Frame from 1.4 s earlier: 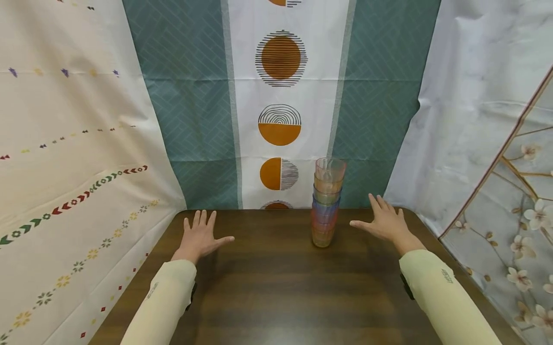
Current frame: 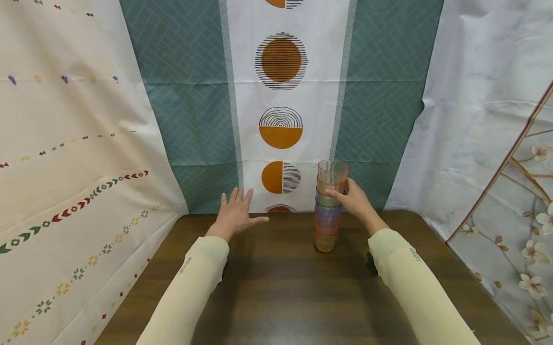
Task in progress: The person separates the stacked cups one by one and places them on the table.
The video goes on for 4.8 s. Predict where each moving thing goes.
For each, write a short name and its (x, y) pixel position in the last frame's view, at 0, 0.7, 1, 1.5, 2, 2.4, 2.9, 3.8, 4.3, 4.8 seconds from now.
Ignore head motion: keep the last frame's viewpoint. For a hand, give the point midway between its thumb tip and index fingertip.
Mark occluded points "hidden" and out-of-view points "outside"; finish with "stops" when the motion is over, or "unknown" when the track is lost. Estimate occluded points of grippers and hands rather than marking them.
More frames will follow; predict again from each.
pink translucent cup: (333, 177) (333, 177) (333, 177) (333, 177) (333, 177) (332, 178) (332, 178) (275, 149) (245, 169) (241, 194)
left hand: (257, 203) (276, 188) (286, 183) (307, 173) (320, 170) (327, 171) (327, 170) (269, 137) (239, 161) (235, 187)

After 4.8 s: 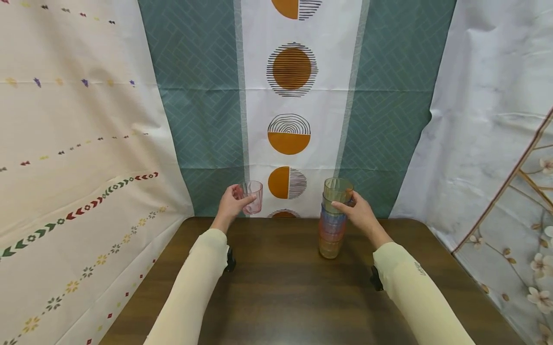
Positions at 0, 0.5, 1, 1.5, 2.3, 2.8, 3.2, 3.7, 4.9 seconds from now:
pink translucent cup: (251, 197) (248, 220) (247, 230) (247, 236) stops
left hand: (243, 191) (241, 213) (241, 225) (241, 233) (233, 206) unknown

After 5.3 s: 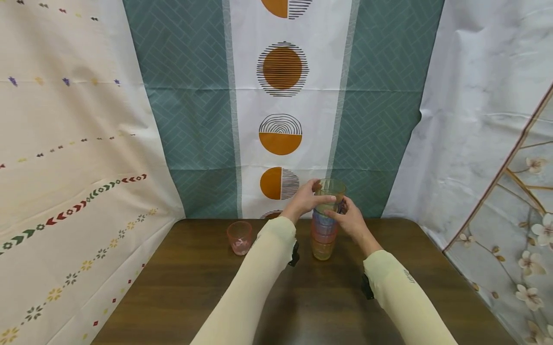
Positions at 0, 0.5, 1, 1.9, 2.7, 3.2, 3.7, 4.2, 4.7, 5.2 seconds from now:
yellow translucent cup: (329, 196) (325, 180) (301, 171) (241, 176) (211, 195) (205, 212) (205, 224) (209, 231) (211, 237) (213, 240)
left hand: (324, 187) (317, 168) (295, 160) (234, 166) (202, 187) (196, 203) (197, 217) (201, 225) (203, 231) (204, 236)

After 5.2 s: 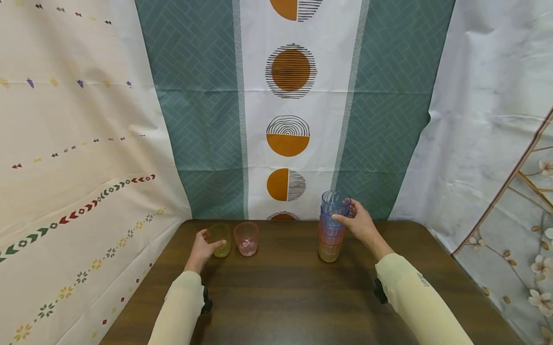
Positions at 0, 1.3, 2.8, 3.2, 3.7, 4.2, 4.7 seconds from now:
blue translucent cup: (334, 207) (334, 207) (334, 207) (334, 207) (336, 207) (335, 202) (319, 185)
left hand: (211, 236) (230, 193) (319, 198) (327, 200) (330, 202) (328, 193) (310, 176)

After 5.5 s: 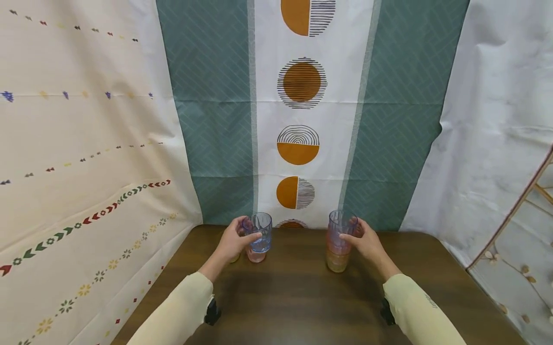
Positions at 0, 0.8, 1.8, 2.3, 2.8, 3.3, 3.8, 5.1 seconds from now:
blue translucent cup: (259, 233) (253, 260) (256, 267) (257, 258) stops
left hand: (252, 225) (247, 255) (246, 263) (242, 244) (267, 223) (300, 216) (321, 216) (338, 218)

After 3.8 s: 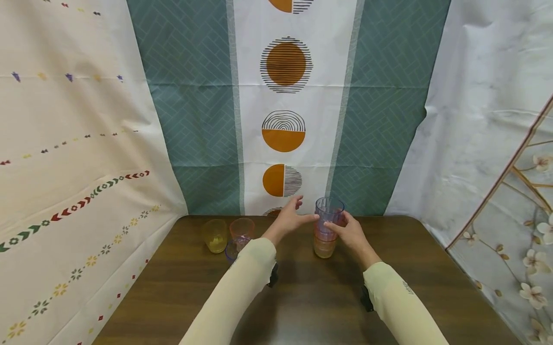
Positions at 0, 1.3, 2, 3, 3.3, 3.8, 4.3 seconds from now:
gray-blue translucent cup: (328, 214) (329, 214) (329, 214) (326, 200) (319, 194) (303, 189) (278, 188)
left hand: (308, 205) (324, 207) (324, 206) (319, 189) (311, 182) (297, 178) (271, 177)

